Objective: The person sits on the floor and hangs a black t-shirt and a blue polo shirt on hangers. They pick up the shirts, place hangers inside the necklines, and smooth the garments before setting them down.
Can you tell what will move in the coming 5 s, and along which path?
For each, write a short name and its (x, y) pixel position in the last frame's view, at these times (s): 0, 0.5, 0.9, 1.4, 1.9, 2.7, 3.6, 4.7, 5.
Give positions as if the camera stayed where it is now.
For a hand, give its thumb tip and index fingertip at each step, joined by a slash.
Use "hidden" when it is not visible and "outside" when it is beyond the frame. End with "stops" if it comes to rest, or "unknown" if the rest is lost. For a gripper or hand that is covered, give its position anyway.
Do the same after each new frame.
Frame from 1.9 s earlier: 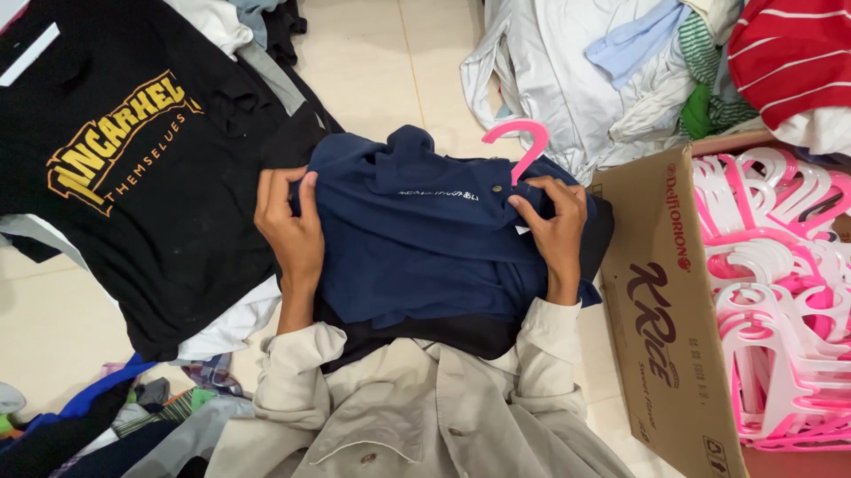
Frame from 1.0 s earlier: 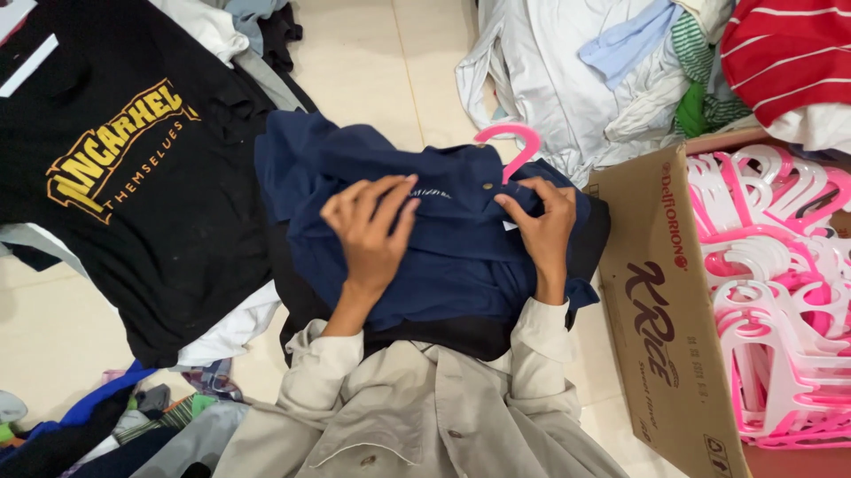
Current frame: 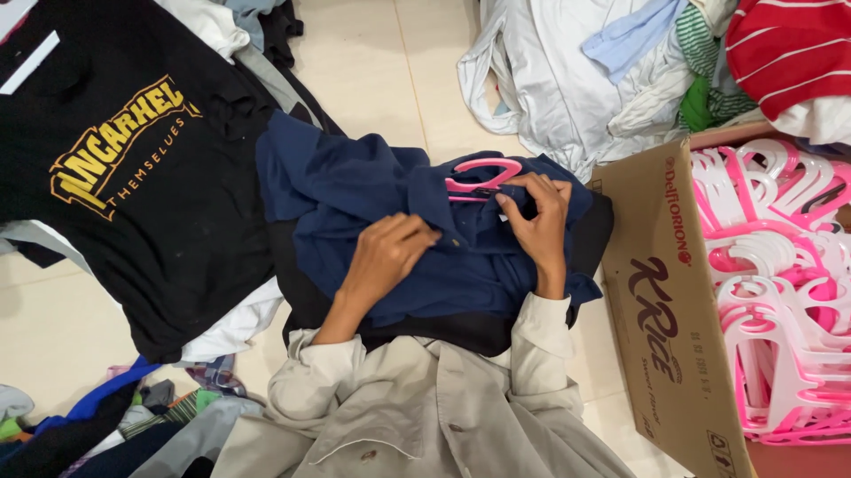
navy blue polo shirt: (428, 239) (423, 244) (424, 246) (421, 216) (413, 203) (386, 220) (359, 252) stops
pink plastic hanger: (481, 189) (477, 194) (468, 176) (406, 117) (359, 109) (325, 109) (285, 144) stops
left hand: (438, 233)/(432, 242) (418, 198)/(398, 186) (389, 182)/(385, 177) (346, 163)/(335, 157) (298, 156)/(287, 154) (261, 155)/(252, 155) (337, 216)/(328, 205) (339, 209)/(339, 209) (339, 210)/(339, 207)
right hand: (495, 194)/(503, 189) (495, 194)/(500, 197) (543, 217)/(535, 212) (452, 240)/(470, 219) (398, 269)/(406, 270) (402, 314)/(406, 312) (345, 212)/(357, 186) (365, 202)/(354, 204) (352, 206)/(351, 201)

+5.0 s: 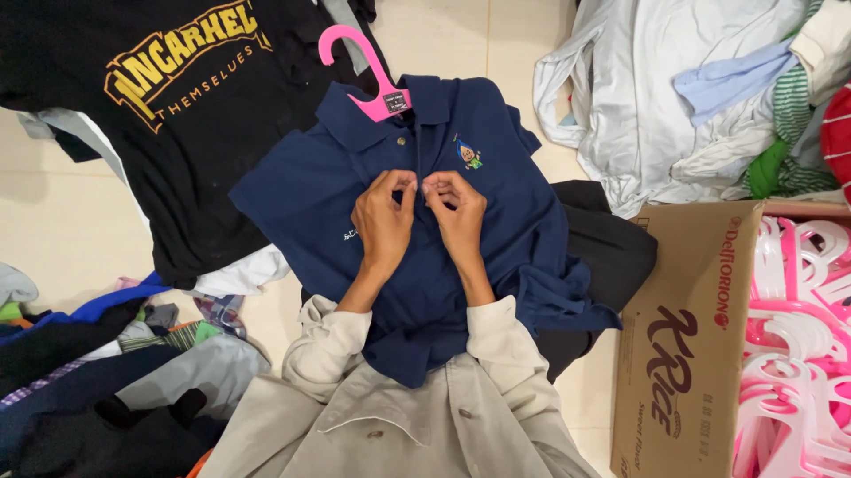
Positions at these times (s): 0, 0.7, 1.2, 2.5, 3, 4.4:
navy blue polo shirt: (420, 232) (422, 236) (423, 231) (431, 170) (418, 218) (106, 156)
pink plastic hanger: (382, 105) (382, 105) (387, 106) (386, 21) (449, 129) (107, 82)
left hand: (414, 187)/(416, 184) (413, 187)/(403, 189) (293, 129)/(260, 120) (307, 118)/(294, 123) (360, 198)/(341, 193) outside
right hand: (424, 186)/(426, 181) (427, 186)/(426, 186) (485, 99)/(477, 98) (485, 300)/(551, 238) (449, 307)/(439, 264) (238, 95)/(257, 64)

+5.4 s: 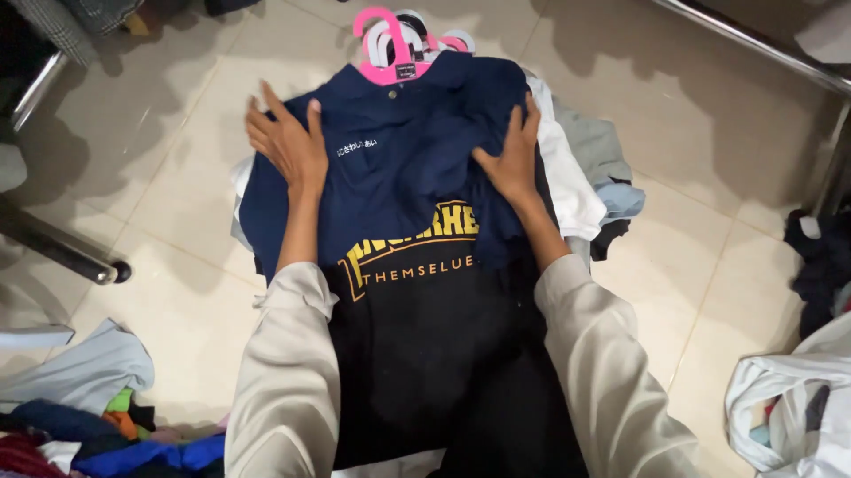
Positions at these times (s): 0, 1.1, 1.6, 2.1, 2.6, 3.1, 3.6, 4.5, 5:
navy blue polo shirt: (399, 159) (403, 186) (420, 217) (418, 263) (422, 276) (422, 302) (414, 261) (411, 241) (406, 245)
left hand: (316, 103)/(264, 84) (323, 235)/(340, 238) (383, 315)/(360, 312) (381, 384)/(356, 358) (332, 374)/(299, 349) (299, 420)/(284, 421) (343, 418)/(340, 407) (288, 253)/(249, 248) (162, 191)/(165, 184)
right hand: (476, 147)/(513, 101) (540, 160)/(534, 160) (597, 220)/(566, 214) (618, 297)/(585, 314) (611, 314)/(606, 285) (637, 340)/(642, 340) (567, 325)/(573, 342) (542, 228)/(547, 211) (639, 140)/(630, 129)

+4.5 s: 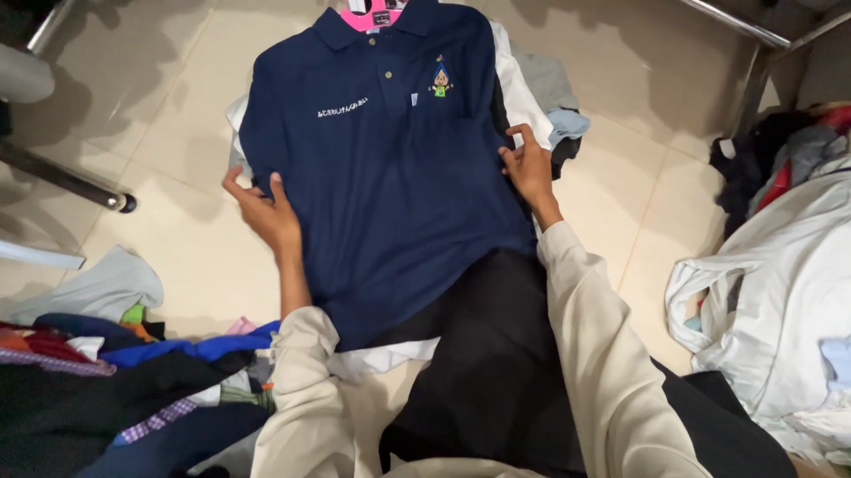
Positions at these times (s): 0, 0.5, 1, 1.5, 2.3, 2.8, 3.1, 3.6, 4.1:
navy blue polo shirt: (386, 166) (379, 149) (388, 159) (386, 188) (391, 217) (390, 230) (393, 210) (388, 213) (394, 219)
left hand: (273, 176)/(237, 167) (161, 81)/(162, 78) (327, 215)/(269, 185) (295, 302)/(286, 298) (295, 314)/(263, 318) (263, 301)/(261, 303) (306, 301)/(296, 295) (312, 314)/(296, 304) (357, 331)/(336, 303)
right hand: (503, 153)/(507, 137) (578, 58)/(570, 48) (520, 145)/(530, 132) (522, 232)/(528, 235) (548, 285)/(545, 282) (575, 256)/(573, 265) (548, 245)/(554, 236) (526, 288)/(525, 280) (537, 311)/(534, 293)

